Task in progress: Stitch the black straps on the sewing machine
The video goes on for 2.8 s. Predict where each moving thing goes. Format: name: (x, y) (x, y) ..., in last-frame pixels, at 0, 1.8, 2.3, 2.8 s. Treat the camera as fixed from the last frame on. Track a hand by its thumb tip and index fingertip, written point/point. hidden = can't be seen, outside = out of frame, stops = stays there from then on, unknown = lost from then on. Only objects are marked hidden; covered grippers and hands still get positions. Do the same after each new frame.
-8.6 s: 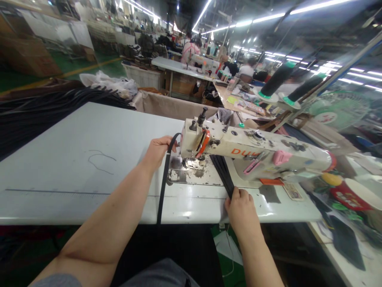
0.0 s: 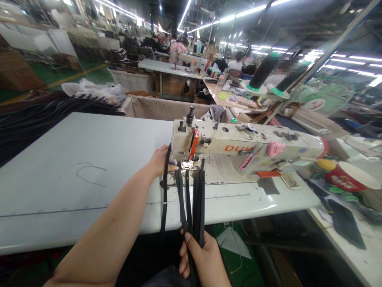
long black strap: (165, 182) (164, 172) (156, 175) (164, 181)
left hand: (175, 167)/(177, 155) (161, 150)/(166, 144) (164, 153)/(168, 154) (177, 156)/(179, 150)
right hand: (186, 229)/(182, 235) (188, 235)/(185, 236) (184, 231)/(187, 236) (186, 222)/(190, 228)

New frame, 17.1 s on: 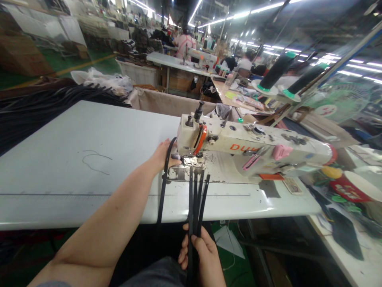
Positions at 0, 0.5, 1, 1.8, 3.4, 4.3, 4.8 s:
right hand: (190, 229)/(185, 227) (189, 230)/(186, 228) (186, 223)/(187, 225) (186, 217)/(186, 223) (189, 227)/(184, 228) stops

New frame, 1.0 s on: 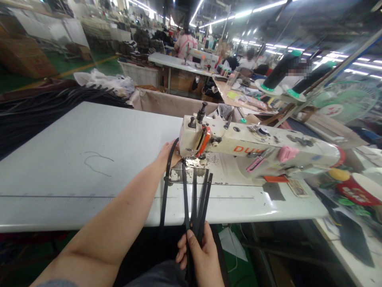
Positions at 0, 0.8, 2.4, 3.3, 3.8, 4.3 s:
left hand: (182, 154)/(185, 149) (179, 152)/(183, 151) (181, 173)/(186, 151) (179, 157)/(182, 149) unknown

